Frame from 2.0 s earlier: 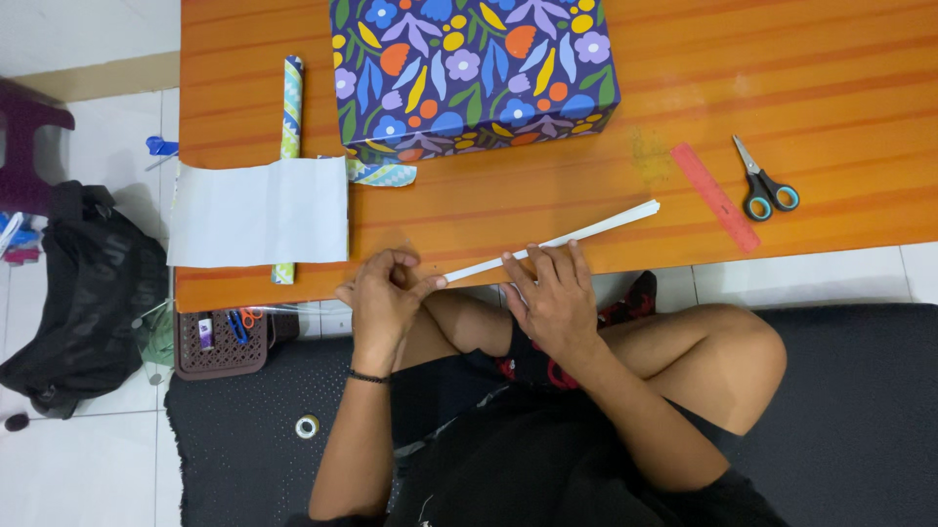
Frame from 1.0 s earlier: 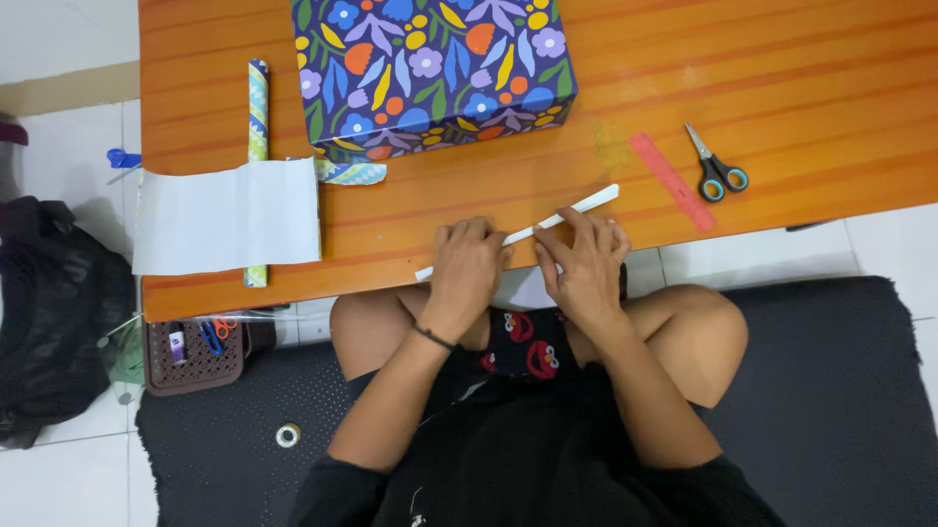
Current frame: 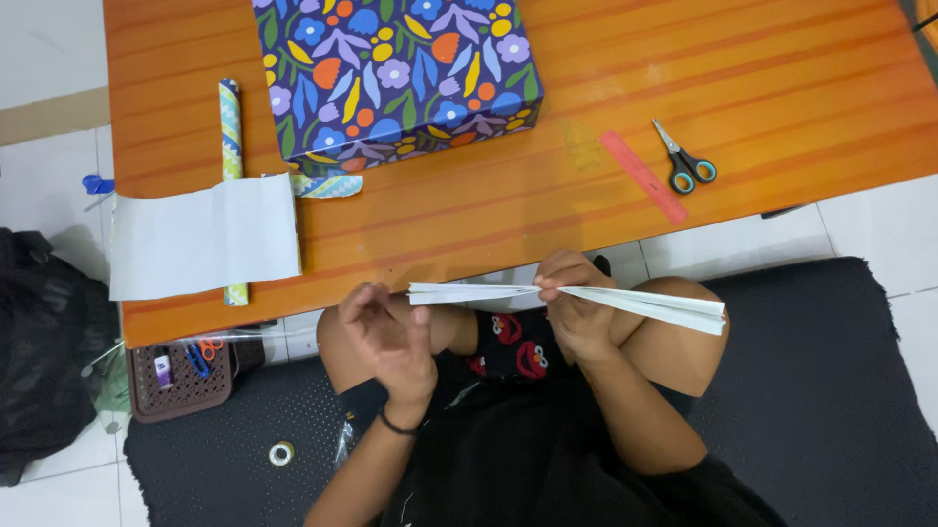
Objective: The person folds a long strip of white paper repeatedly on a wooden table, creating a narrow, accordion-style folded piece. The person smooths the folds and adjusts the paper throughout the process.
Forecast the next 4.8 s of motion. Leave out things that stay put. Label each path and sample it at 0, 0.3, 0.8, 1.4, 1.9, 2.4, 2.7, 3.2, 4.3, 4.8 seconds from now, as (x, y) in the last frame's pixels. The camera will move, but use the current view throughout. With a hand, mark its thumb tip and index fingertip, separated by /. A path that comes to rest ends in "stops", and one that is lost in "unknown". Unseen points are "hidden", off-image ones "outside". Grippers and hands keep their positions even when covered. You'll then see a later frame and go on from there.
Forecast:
pleated wrapping paper with white back: (566, 291) (515, 297) (488, 288) (367, 293) (439, 292) (435, 325) (436, 335) (452, 285) (472, 295) (469, 288)
left hand: (436, 312)/(392, 292) (499, 308)/(492, 290) (443, 301)/(449, 291) (318, 317)/(340, 309) (412, 292)/(419, 286) (352, 296)/(356, 292) (296, 303)/(313, 308) (469, 304)/(470, 294) (455, 313)/(472, 320) (465, 316)/(464, 301)
right hand: (543, 293)/(546, 289) (509, 300)/(509, 297) (505, 284)/(499, 282) (713, 221)/(697, 219) (487, 296)/(491, 272) (501, 356)/(502, 354) (511, 361)/(514, 357) (480, 324)/(482, 310) (493, 263)/(483, 260) (483, 263)/(487, 265)

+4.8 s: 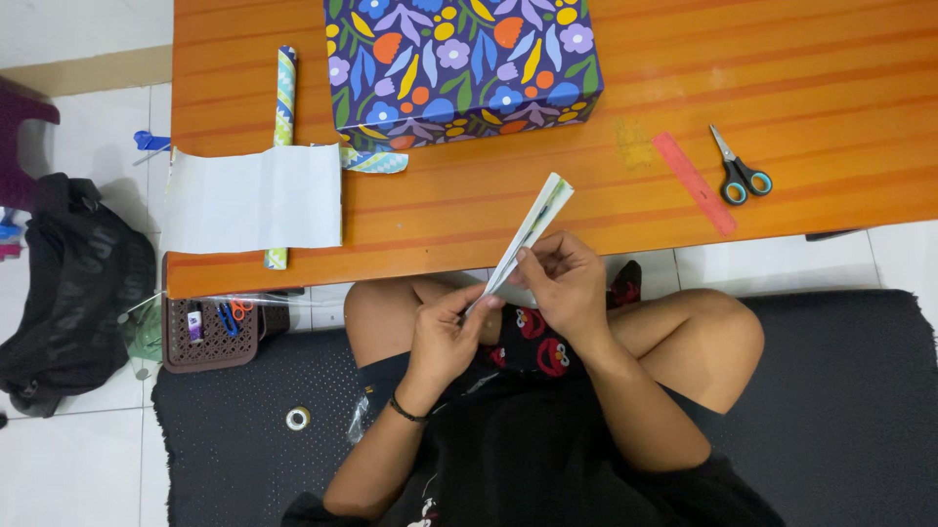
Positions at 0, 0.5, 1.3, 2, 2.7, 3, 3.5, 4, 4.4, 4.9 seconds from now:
pleated wrapping paper with white back: (501, 272) (500, 281) (498, 281) (503, 273) (497, 266) (498, 266) (502, 257) (509, 270) (504, 269) (491, 256)
left hand: (494, 300)/(494, 285) (483, 298)/(485, 288) (479, 291)/(493, 303) (492, 285)/(486, 280) (493, 281)/(486, 270) (495, 280)/(491, 267) (492, 278)/(485, 277) (453, 256)/(462, 258) (469, 251)/(480, 252) (485, 271)/(489, 255)
right hand: (519, 249)/(522, 251) (548, 251)/(563, 229) (515, 273)/(508, 272) (515, 271)/(508, 262) (509, 272)/(514, 261) (507, 272)/(505, 262) (529, 262)/(530, 259) (563, 251)/(555, 252) (532, 265)/(547, 239) (525, 266)/(529, 253)

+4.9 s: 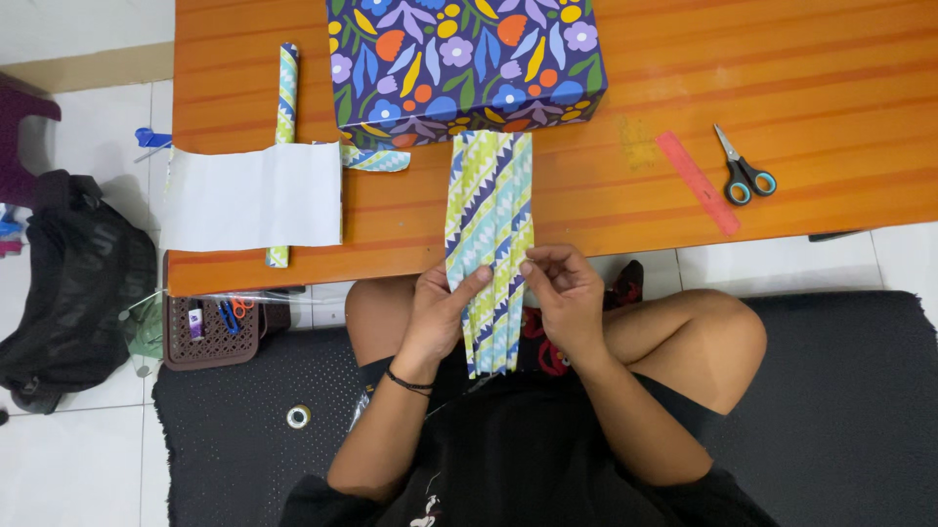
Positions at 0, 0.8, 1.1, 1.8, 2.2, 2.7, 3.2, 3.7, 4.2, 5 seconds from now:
pleated wrapping paper with white back: (491, 255) (500, 257) (503, 258) (495, 207) (496, 218) (498, 222) (501, 242) (502, 238) (492, 218) (490, 229)
left hand: (485, 270)/(490, 253) (496, 280)/(505, 272) (495, 267)/(496, 242) (484, 205)/(483, 185) (477, 227)/(477, 214) (483, 229)/(479, 223) (485, 235)/(481, 230) (485, 239)/(476, 227) (445, 241)/(451, 227) (432, 235)/(421, 216)
right hand: (525, 265)/(529, 252) (510, 280)/(517, 276) (514, 273)/(531, 251) (555, 226)/(571, 212) (543, 232)/(546, 217) (518, 228)/(521, 207) (517, 238)/(523, 225) (518, 243)/(520, 219) (548, 231)/(537, 216) (561, 230)/(564, 201)

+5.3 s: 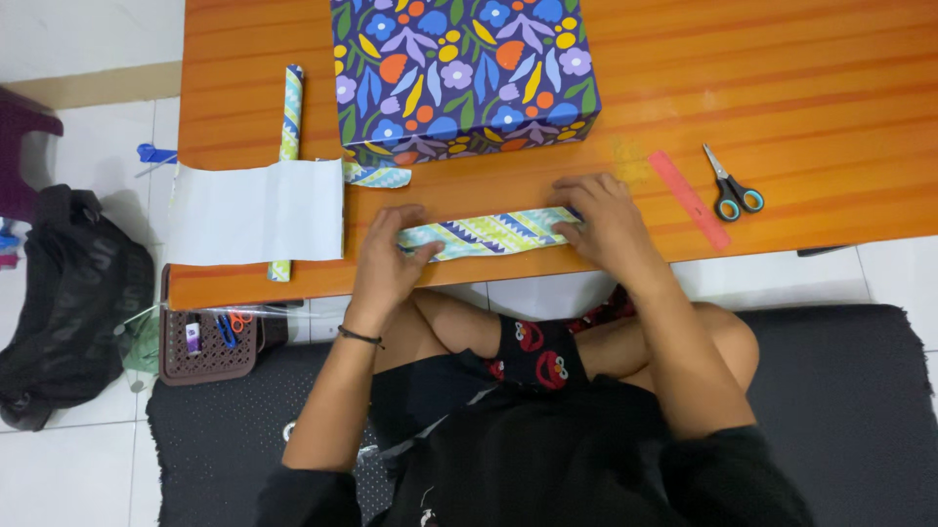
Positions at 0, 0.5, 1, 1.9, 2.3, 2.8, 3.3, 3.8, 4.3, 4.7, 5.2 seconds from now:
pleated wrapping paper with white back: (491, 234) (500, 240) (500, 250) (497, 237) (494, 227) (500, 247) (506, 261) (507, 271) (486, 276) (471, 263) (464, 261)
left hand: (442, 244)/(420, 208) (472, 275)/(473, 253) (473, 283)/(472, 264) (456, 247)/(453, 224) (450, 227)/(448, 213) (464, 270)/(458, 249) (466, 291)/(454, 267) (458, 297)/(473, 279) (460, 276)/(425, 251) (488, 276)/(479, 251) (484, 276)/(483, 263)
right hand: (559, 227)/(558, 200) (520, 263)/(522, 252) (525, 269)/(520, 257) (521, 228)/(517, 206) (525, 220)/(523, 187) (545, 237)/(542, 231) (560, 297)/(563, 274) (545, 298)/(554, 280) (513, 285)/(515, 272) (496, 278)/(498, 257) (489, 282)/(480, 264)

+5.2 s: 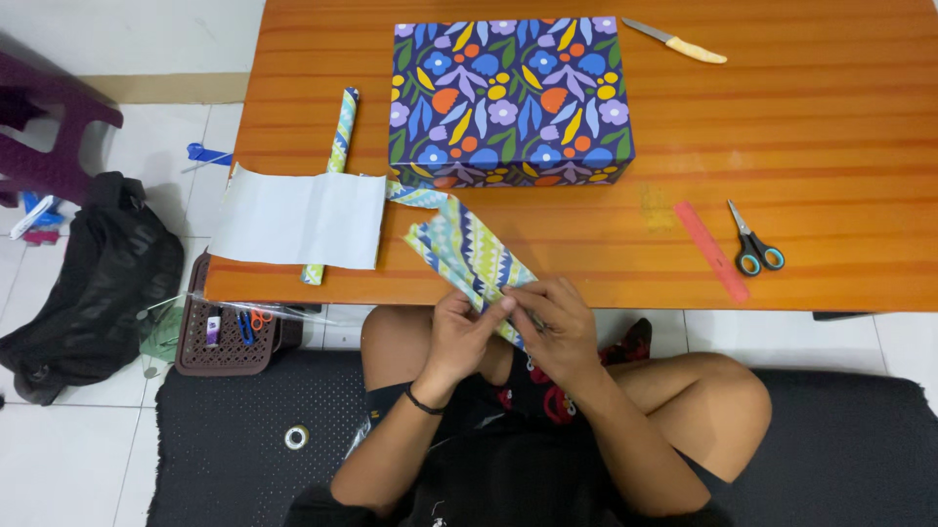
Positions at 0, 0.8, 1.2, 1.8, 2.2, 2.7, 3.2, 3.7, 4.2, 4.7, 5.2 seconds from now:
pleated wrapping paper with white back: (491, 285) (512, 288) (521, 285) (530, 284) (498, 283) (532, 262) (534, 249) (534, 256) (533, 253) (534, 253) (527, 265)
left hand: (508, 302)/(508, 290) (505, 305)/(496, 277) (511, 305)/(505, 287) (514, 309)/(516, 288) (500, 305)/(494, 284) (487, 298)/(450, 262) (504, 286)/(507, 266) (501, 289)/(504, 281) (510, 290)/(510, 270) (526, 278)/(525, 266) (507, 271)/(502, 261)
right hand: (514, 308)/(509, 289) (535, 302)/(542, 282) (529, 304)/(541, 289) (525, 301)/(539, 281) (513, 322)/(522, 304) (549, 273)/(546, 266) (552, 286)/(555, 269) (570, 289)/(568, 281) (580, 281)/(582, 275) (546, 279)/(556, 257) (556, 272)/(560, 257)

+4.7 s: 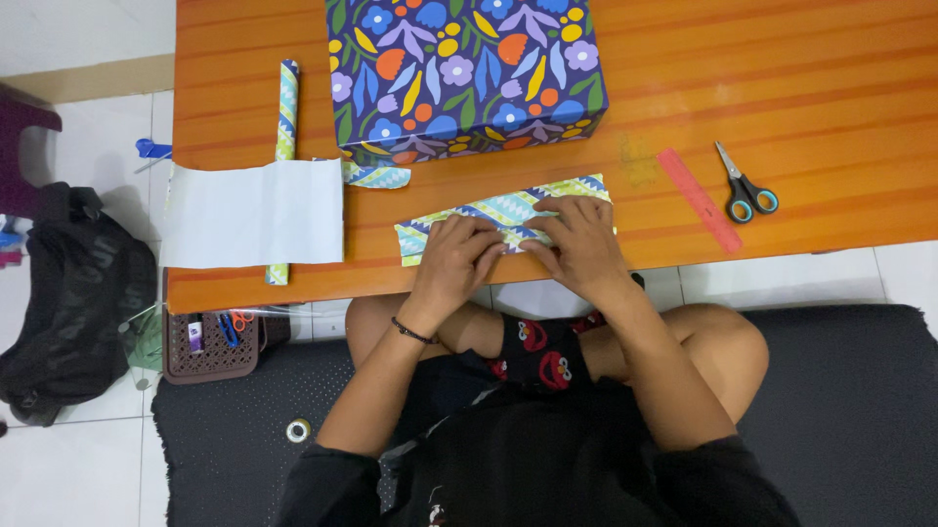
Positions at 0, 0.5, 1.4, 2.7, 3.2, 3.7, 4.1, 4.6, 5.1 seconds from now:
pleated wrapping paper with white back: (507, 221) (502, 234) (555, 257) (504, 274) (520, 292) (525, 287) (520, 277) (499, 293) (494, 286)
left hand: (502, 248)/(500, 236) (481, 244)/(474, 234) (518, 280)/(506, 246) (466, 196)/(477, 186) (511, 236)/(516, 210) (549, 300)/(528, 261) (542, 301)/(534, 280) (504, 275)/(496, 293) (495, 290)/(485, 289)
right hand: (524, 247)/(531, 223) (534, 238)/(535, 222) (550, 279)/(546, 266) (513, 300)/(517, 282) (532, 270)/(530, 243) (574, 274)/(578, 252) (541, 304)/(559, 250) (565, 285)/(578, 256) (584, 285)/(595, 279)

